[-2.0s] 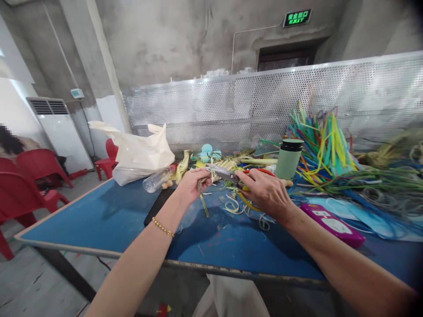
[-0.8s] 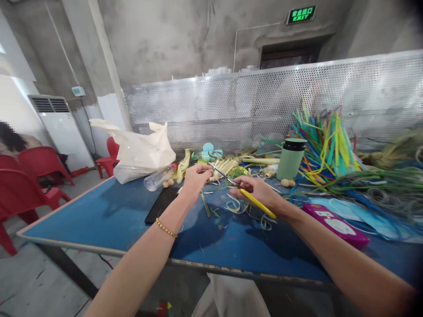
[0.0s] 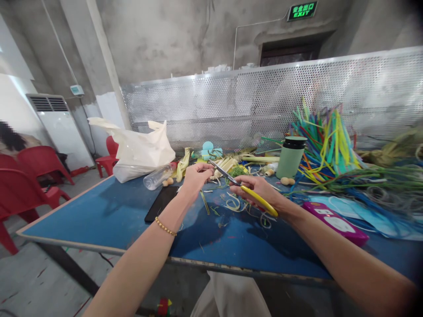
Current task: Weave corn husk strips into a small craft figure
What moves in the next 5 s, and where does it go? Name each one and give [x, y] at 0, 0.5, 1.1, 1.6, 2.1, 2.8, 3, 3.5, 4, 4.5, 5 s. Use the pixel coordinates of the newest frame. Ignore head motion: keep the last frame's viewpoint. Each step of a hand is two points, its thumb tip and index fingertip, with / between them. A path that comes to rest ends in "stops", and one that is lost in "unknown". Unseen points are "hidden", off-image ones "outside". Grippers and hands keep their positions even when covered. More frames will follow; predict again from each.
scissors with red and yellow handles: [241, 187] [239, 186] [249, 187] [249, 199] stops
small woven corn husk figure: [212, 172] [212, 172] [214, 173] [213, 178] [218, 173] [224, 178] [223, 179] [221, 177] [221, 178] [223, 175] [224, 176]
left hand: [215, 172]/[215, 170] [215, 171]/[214, 170] [216, 174]/[214, 168] [219, 171]/[214, 168] [223, 176]/[217, 171] [227, 177]/[223, 178] [227, 174]/[222, 178] [224, 174]/[220, 176] [223, 177]/[220, 178] [227, 178]/[223, 181] [227, 176]/[223, 178]
right hand: [230, 189]/[232, 190] [229, 188]/[233, 190] [250, 190]/[250, 185] [243, 177]/[239, 177] [220, 173]/[219, 176] [223, 176]/[226, 180] [223, 179]/[224, 183] [221, 177]/[223, 180] [220, 179]/[225, 183] [225, 172]/[223, 174] [226, 172]/[228, 174]

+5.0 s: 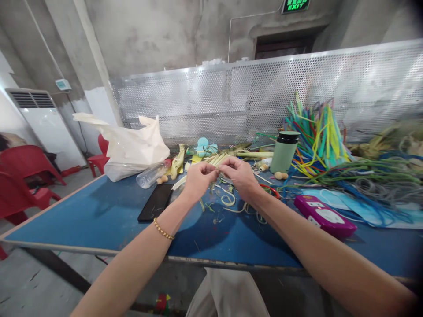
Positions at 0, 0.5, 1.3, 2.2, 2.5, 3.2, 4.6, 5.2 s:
scissors with red and yellow handles: [263, 188] [263, 188] [263, 188] [263, 188] [263, 188] hidden [248, 190] [250, 192]
small woven corn husk figure: [218, 172] [217, 171] [218, 172] [217, 171] [217, 172] [217, 172] [209, 176] [209, 174]
right hand: [220, 168]/[222, 170] [220, 164]/[219, 167] [220, 170]/[219, 172] [218, 167]/[218, 170] [217, 169]/[219, 172] [215, 175]/[224, 182] [249, 193]/[251, 196] [261, 195]/[256, 194]

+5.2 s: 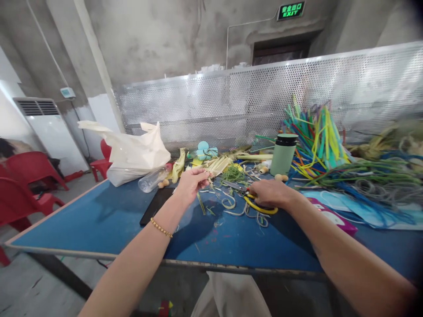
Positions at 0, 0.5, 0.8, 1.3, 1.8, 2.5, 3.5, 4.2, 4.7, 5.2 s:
scissors with red and yellow handles: [249, 195] [247, 187] [242, 180] [237, 178] [263, 177] [240, 184] [241, 184] [240, 184] [240, 183] [244, 167]
small woven corn husk figure: [209, 178] [210, 179] [204, 175] [201, 172] [197, 174] [206, 173] [208, 175] [208, 175] [208, 175] [213, 177]
left hand: [213, 173]/[210, 174] [212, 175]/[210, 173] [207, 171]/[205, 170] [203, 169]/[199, 169] [198, 168]/[195, 167] [209, 170]/[205, 170] [211, 174]/[209, 172] [211, 174]/[209, 172] [212, 174]/[208, 172] [219, 181]/[216, 174]
right hand: [260, 197]/[256, 197] [256, 193]/[247, 184] [237, 189]/[240, 181] [230, 178]/[236, 184] [249, 180]/[255, 183] [228, 186]/[231, 187] [228, 186]/[239, 193] [229, 190]/[238, 194] [229, 190]/[242, 194] [233, 174]/[234, 165]

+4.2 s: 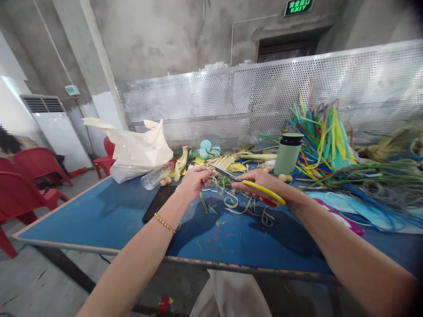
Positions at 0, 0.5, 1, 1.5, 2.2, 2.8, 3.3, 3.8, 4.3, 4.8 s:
scissors with red and yellow handles: [245, 183] [244, 182] [249, 166] [238, 173] [242, 167] [238, 172] [248, 183] stops
small woven corn husk figure: [211, 173] [211, 174] [217, 176] [228, 181] [228, 178] [224, 177] [218, 178] stops
left hand: [215, 172]/[212, 171] [215, 172]/[211, 170] [223, 179]/[220, 173] [231, 187]/[229, 182] [232, 181]/[231, 178] [227, 177]/[224, 177] [220, 179]/[216, 181] stops
right hand: [233, 189]/[241, 193] [233, 189]/[245, 193] [237, 172]/[238, 164] [229, 183]/[225, 170] [231, 172]/[233, 162] [227, 172]/[229, 165] [240, 192]/[235, 185] [239, 194]/[234, 191] stops

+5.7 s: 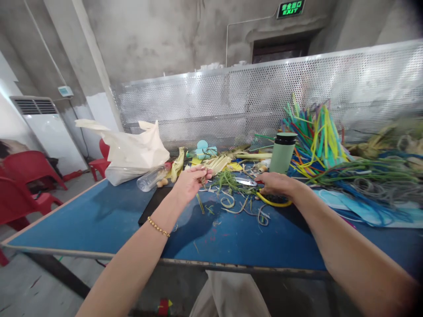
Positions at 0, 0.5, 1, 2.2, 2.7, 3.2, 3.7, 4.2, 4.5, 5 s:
scissors with red and yellow handles: [260, 187] [270, 191] stops
small woven corn husk figure: [206, 176] [221, 177] [226, 178] [218, 180] stops
left hand: [208, 172]/[207, 169] [224, 179]/[222, 173] [231, 185]/[227, 186] [221, 176]/[217, 178] [222, 178]/[218, 180] [221, 179]/[217, 181] [224, 180]/[219, 182] [222, 182]/[217, 184] stops
right hand: [264, 192]/[257, 187] [224, 176]/[223, 178] [227, 170]/[236, 176] [220, 182]/[223, 186] [222, 181]/[225, 187] [226, 180]/[227, 184] [224, 183]/[223, 186] stops

